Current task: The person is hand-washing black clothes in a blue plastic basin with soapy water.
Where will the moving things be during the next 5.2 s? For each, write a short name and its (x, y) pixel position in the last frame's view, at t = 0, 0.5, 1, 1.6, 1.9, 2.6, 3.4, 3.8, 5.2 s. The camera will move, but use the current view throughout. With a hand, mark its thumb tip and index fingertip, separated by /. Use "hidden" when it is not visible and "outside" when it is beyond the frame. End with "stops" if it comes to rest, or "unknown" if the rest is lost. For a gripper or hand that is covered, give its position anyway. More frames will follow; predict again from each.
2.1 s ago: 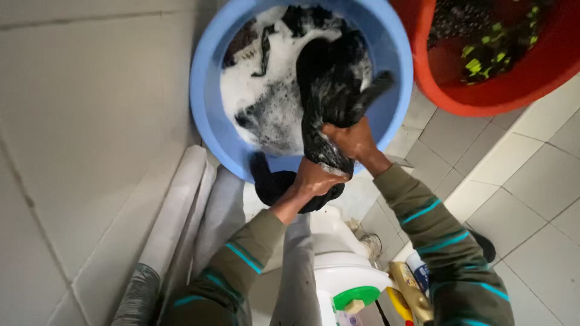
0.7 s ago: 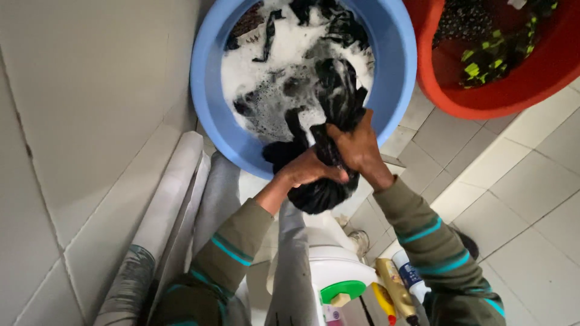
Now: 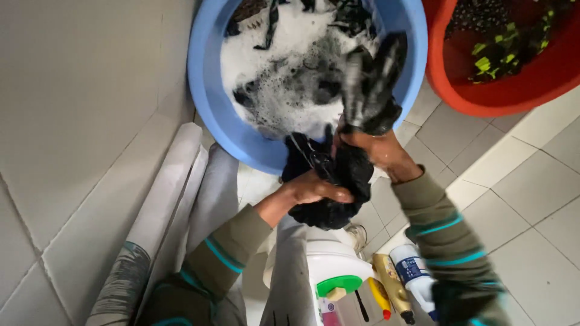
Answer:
large black garment: (349, 158) (320, 152) (303, 196) (315, 170) (315, 152) (321, 176) (325, 179) (310, 174) (299, 191)
left hand: (344, 197)/(351, 188) (350, 178)/(353, 172) (332, 219)/(336, 222) (323, 154)/(338, 160) (339, 179)/(346, 178) (350, 216)/(355, 198) (339, 210)/(357, 192) (362, 203)/(363, 192) (373, 223)/(358, 209)
right hand: (343, 136)/(339, 130) (328, 148)/(325, 139) (343, 93)/(338, 92) (349, 187)/(351, 179) (321, 193)/(324, 198) (346, 142)/(353, 134) (397, 219)/(380, 189) (349, 173)/(355, 156) (331, 190)/(341, 179)

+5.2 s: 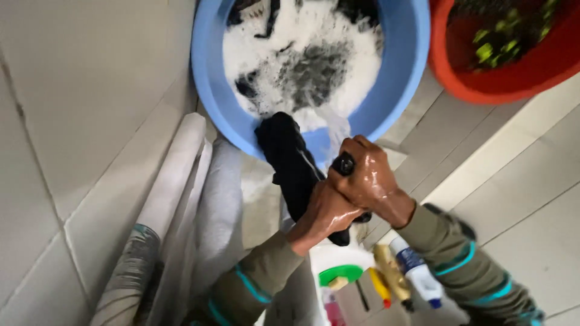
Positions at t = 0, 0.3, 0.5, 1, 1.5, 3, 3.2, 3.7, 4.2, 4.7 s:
large black garment: (304, 172) (346, 257) (453, 267) (493, 80) outside stops
small black garment: (358, 11) (358, 11) (358, 11) (358, 11) (358, 11) (327, 86) (333, 85) (329, 101) (334, 83) (330, 66)
left hand: (374, 209)/(359, 195) (428, 261)/(402, 244) outside/(558, 246) (573, 179)/outside (312, 131)/(301, 114) (329, 91)/(325, 88) (324, 89)/(318, 82) (331, 77)/(326, 73) (317, 72)/(322, 78) (283, 73)/(273, 64)
right hand: (333, 176)/(343, 164) (394, 215)/(408, 198) (552, 279)/outside unknown

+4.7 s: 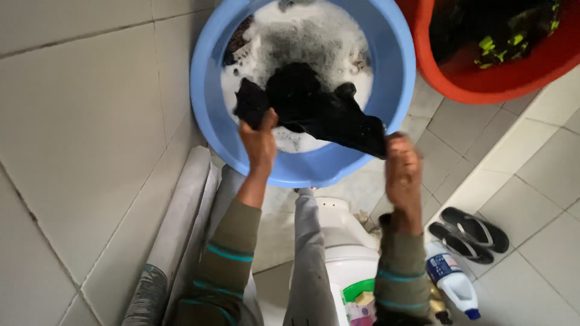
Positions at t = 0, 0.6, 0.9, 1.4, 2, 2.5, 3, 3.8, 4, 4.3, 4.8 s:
small black garment: (313, 107) (316, 110) (309, 105) (315, 96) (312, 98) (318, 98) (309, 87) (311, 126) (305, 112) (310, 120) (337, 116)
left hand: (274, 115)/(264, 107) (303, 120)/(297, 121) (310, 138)/(314, 143) (303, 142)/(296, 135) (290, 136)/(293, 146) (296, 125)/(293, 141) (309, 140)/(300, 131) (303, 138)/(304, 138) (298, 133)/(295, 129) (302, 137)/(302, 136) (278, 125)/(278, 126)
right hand: (389, 143)/(378, 147) (304, 152)/(306, 153) (318, 116)/(319, 106) (296, 106)/(298, 104) (296, 137)/(295, 150) (307, 131)/(314, 139) (311, 99)/(317, 81) (310, 121)/(308, 109) (303, 132)/(306, 123) (309, 136)/(310, 136) (331, 135)/(339, 118)

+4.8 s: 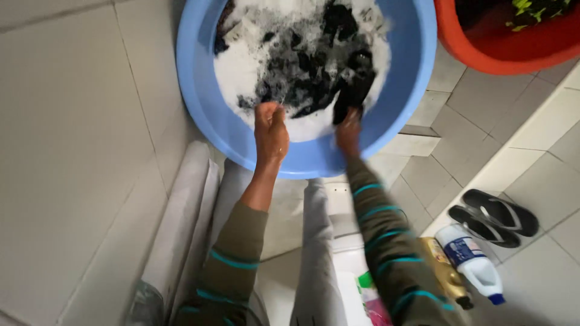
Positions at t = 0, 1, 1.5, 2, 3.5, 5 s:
small black garment: (349, 91) (302, 62) (290, 92) (310, 116) (292, 95) (297, 47)
left hand: (282, 104)/(282, 105) (255, 86)/(253, 89) (280, 87)/(266, 87) (305, 118)/(303, 117) (283, 93)/(284, 99) (255, 96)/(227, 94)
right hand: (342, 112)/(352, 93) (275, 54)/(277, 36) (286, 109)/(287, 104) (311, 92)/(307, 79) (292, 114)/(297, 119) (352, 65)/(356, 60)

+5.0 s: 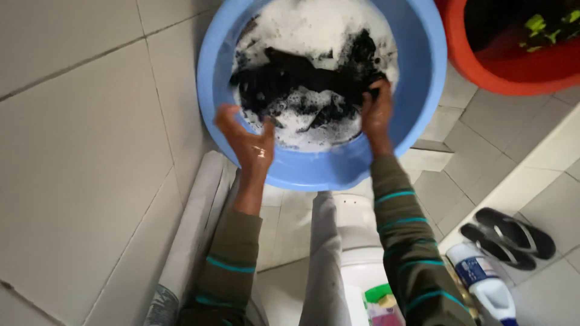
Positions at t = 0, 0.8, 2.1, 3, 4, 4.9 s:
small black garment: (313, 77) (293, 115) (322, 141) (321, 137) (323, 52) (321, 166)
left hand: (274, 123)/(249, 119) (290, 116)/(298, 129) (322, 143)/(321, 149) (307, 116)/(312, 131) (300, 100)/(292, 98) (315, 115)/(320, 121)
right hand: (364, 96)/(368, 91) (301, 125)/(300, 133) (319, 116)/(325, 120) (318, 115)/(323, 130) (324, 74)/(336, 58) (310, 156)/(315, 157)

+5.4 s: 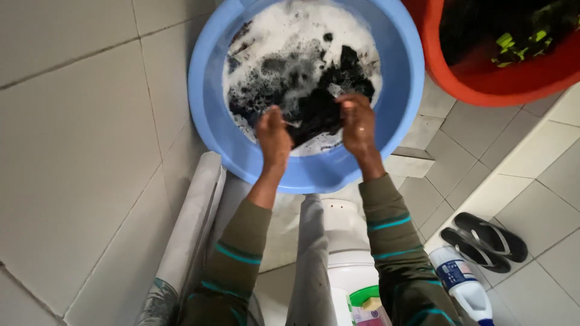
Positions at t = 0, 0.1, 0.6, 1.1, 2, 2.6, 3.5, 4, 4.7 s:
small black garment: (313, 113) (317, 106) (291, 82) (279, 110) (303, 120) (321, 126) (316, 102) (313, 107) (302, 131)
left hand: (275, 108)/(281, 126) (255, 105)/(262, 120) (300, 136)/(287, 127) (310, 128)/(299, 129) (307, 130)/(307, 138) (317, 139)/(316, 143) (305, 124)/(296, 125) (309, 142)/(296, 142) (305, 139)/(311, 139)
right hand: (347, 99)/(339, 106) (364, 97)/(358, 103) (324, 80)/(325, 75) (316, 139)/(317, 147) (318, 139)/(317, 126) (316, 136)/(320, 105) (321, 123)/(331, 108) (324, 121)/(324, 106) (329, 132)/(311, 132)

